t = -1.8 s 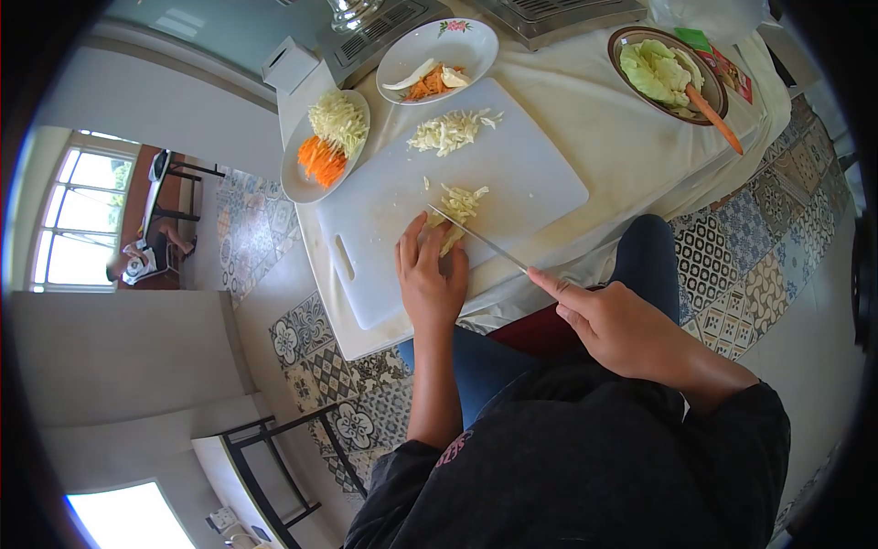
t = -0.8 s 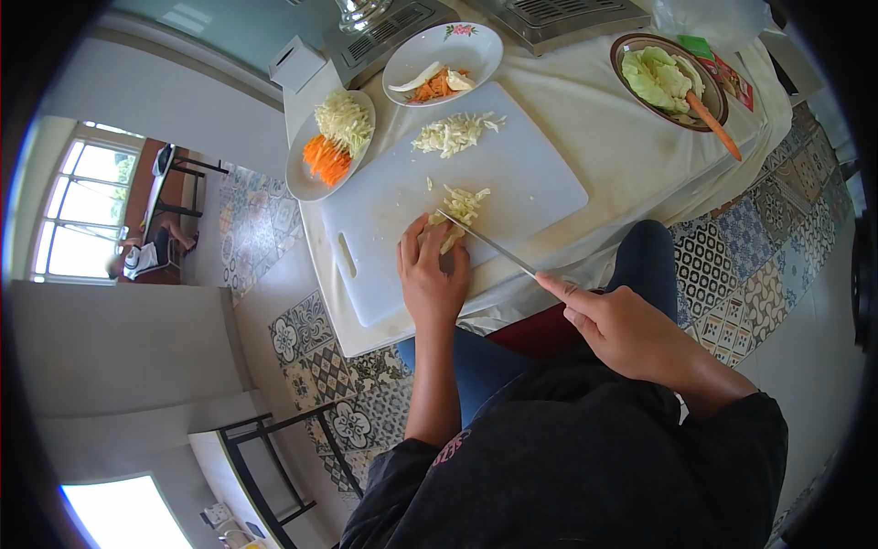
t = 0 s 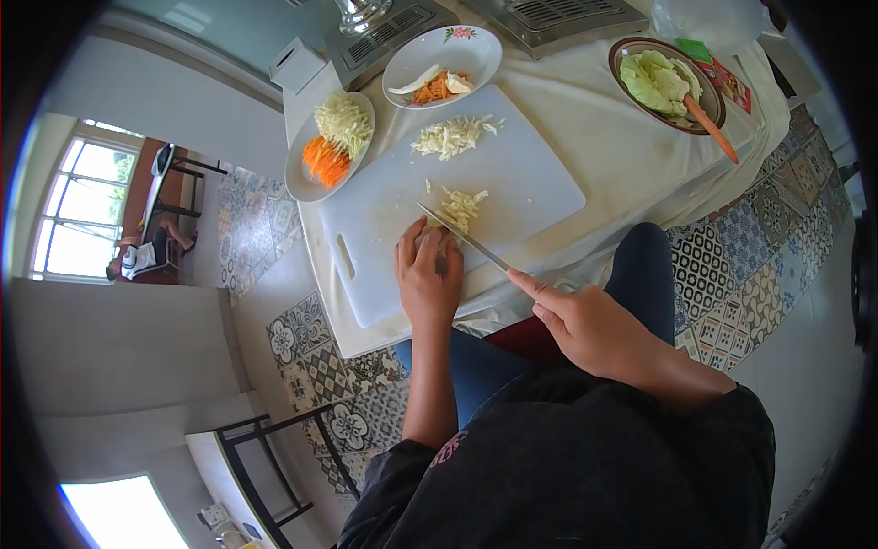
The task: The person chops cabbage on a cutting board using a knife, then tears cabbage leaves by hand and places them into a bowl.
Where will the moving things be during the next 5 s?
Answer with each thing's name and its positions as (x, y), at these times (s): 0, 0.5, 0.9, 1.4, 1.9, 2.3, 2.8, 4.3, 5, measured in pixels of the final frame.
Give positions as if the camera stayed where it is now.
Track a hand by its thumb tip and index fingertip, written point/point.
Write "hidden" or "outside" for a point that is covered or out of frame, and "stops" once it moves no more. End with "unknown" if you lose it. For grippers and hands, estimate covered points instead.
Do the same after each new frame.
white-handled kitchen knife: (490, 255) (486, 251) (494, 255) (465, 235) (528, 274) (491, 251) (518, 259) (517, 252) (511, 254)
right hand: (538, 311)/(516, 269) (536, 305)/(514, 265) (545, 310)/(523, 267) (513, 284)/(493, 245) (585, 333)/(559, 288) (538, 301)/(516, 263) (569, 312)/(545, 271) (565, 308)/(543, 263) (559, 311)/(537, 265)

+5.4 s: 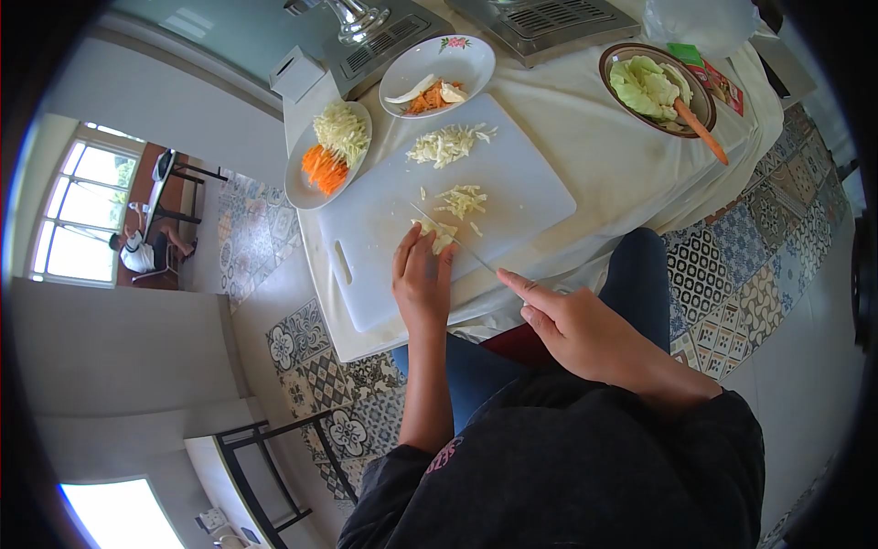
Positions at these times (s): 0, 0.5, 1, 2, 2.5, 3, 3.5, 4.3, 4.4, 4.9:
white-handled kitchen knife: (480, 259) (480, 256) (502, 270) (481, 255) (501, 272) (476, 245) (474, 248) (464, 245) (472, 248) (490, 257)
right hand: (527, 313)/(506, 270) (528, 310)/(507, 271) (555, 325)/(531, 284) (527, 300)/(505, 266) (548, 327)/(526, 285) (523, 287)/(502, 256) (522, 295)/(500, 261) (510, 285)/(486, 251) (520, 289)/(496, 257) (535, 289)/(509, 262)

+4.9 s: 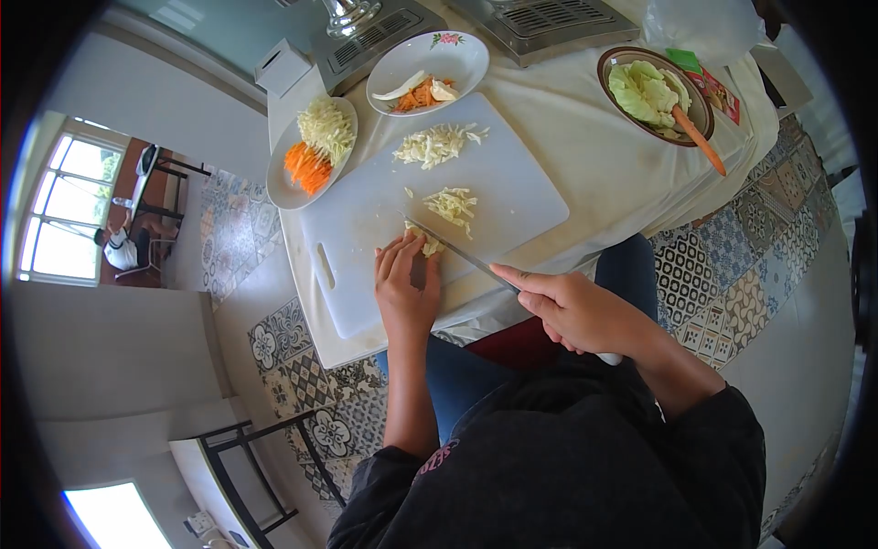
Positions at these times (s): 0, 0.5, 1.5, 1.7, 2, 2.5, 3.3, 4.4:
white-handled kitchen knife: (480, 265) (448, 250) (458, 256) (472, 253) (475, 255) (466, 259) (466, 261) (469, 277)
right hand: (527, 299)/(499, 270) (494, 288)/(470, 255) (506, 305)/(484, 268) (519, 305)/(498, 267) (526, 312)/(503, 270) (516, 312)/(494, 274) (511, 313)/(489, 264) (520, 330)/(496, 285)

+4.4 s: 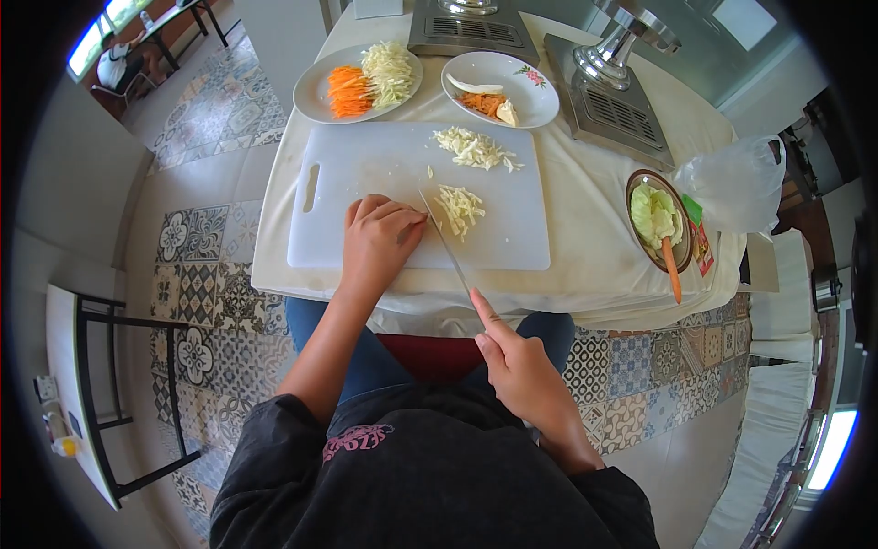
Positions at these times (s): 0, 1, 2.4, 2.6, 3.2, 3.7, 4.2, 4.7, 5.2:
white-handled kitchen knife: (460, 272) (443, 261) (481, 266) (486, 256) (469, 266) (467, 265) (459, 248) (473, 249) (467, 261)
left hand: (417, 224)/(419, 217) (416, 229)/(417, 222) (416, 229)/(412, 220) (417, 232)/(418, 222) (426, 227)/(421, 227) (426, 230)/(422, 226) (414, 245)/(421, 228) (417, 243)/(422, 228) (421, 241)/(423, 228)
right hand: (482, 338)/(478, 291) (459, 328)/(462, 277) (498, 296)/(519, 309) (501, 292)/(525, 301) (480, 302)/(505, 305) (475, 302)/(500, 305) (479, 291)/(499, 287) (489, 292)/(512, 301) (484, 303)/(509, 313)

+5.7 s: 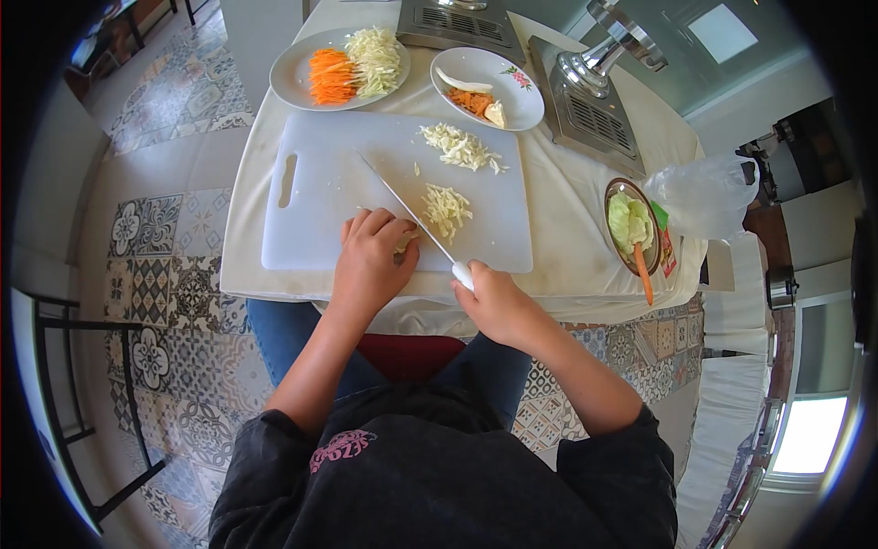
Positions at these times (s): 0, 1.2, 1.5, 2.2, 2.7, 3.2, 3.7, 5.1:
white-handled kitchen knife: (438, 243) (466, 279) (471, 286) (454, 264) (476, 285) (470, 290) (471, 294) (480, 274)
right hand: (454, 284)/(473, 290) (484, 326)/(500, 329) (488, 332)/(503, 335) (471, 308)/(489, 313) (496, 331)/(510, 334) (490, 336)/(504, 338) (492, 342)/(505, 341) (495, 322)/(506, 325)

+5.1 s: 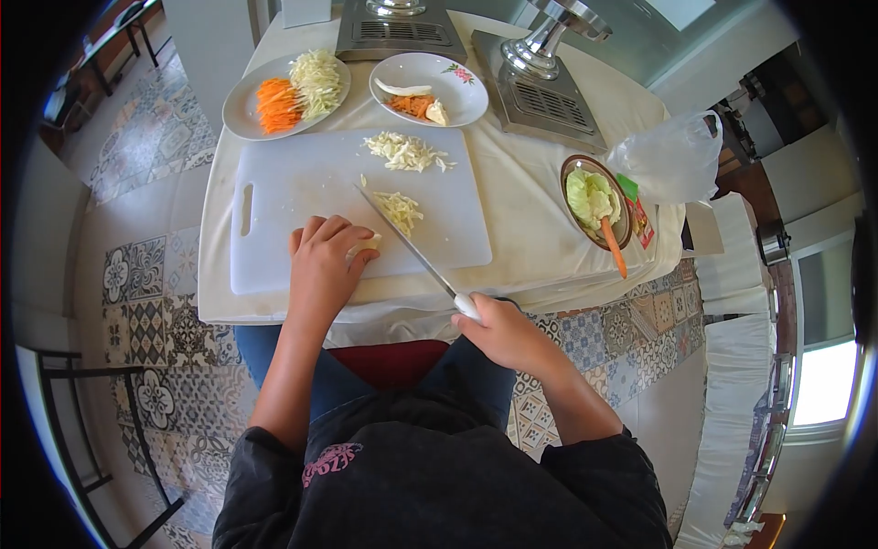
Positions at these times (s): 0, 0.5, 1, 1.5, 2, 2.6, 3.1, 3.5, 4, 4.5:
white-handled kitchen knife: (435, 272) (419, 280) (420, 282) (424, 280) (413, 268) (427, 272) (419, 277) (415, 280) (428, 288) (410, 271)
left hand: (372, 253)/(366, 238) (370, 253)/(364, 236) (359, 246)/(362, 237) (360, 245)/(359, 240) (360, 244)/(356, 240) (358, 245)/(357, 242) (359, 244)/(354, 244) stops
right hand: (455, 317)/(470, 319) (439, 325)/(458, 326) (442, 325)/(461, 327) (449, 323)/(465, 321) (441, 311)/(457, 310) (455, 316)/(473, 317) (443, 322)/(461, 321) (439, 324)/(457, 323) (454, 329)/(471, 326) (438, 313)/(456, 312)

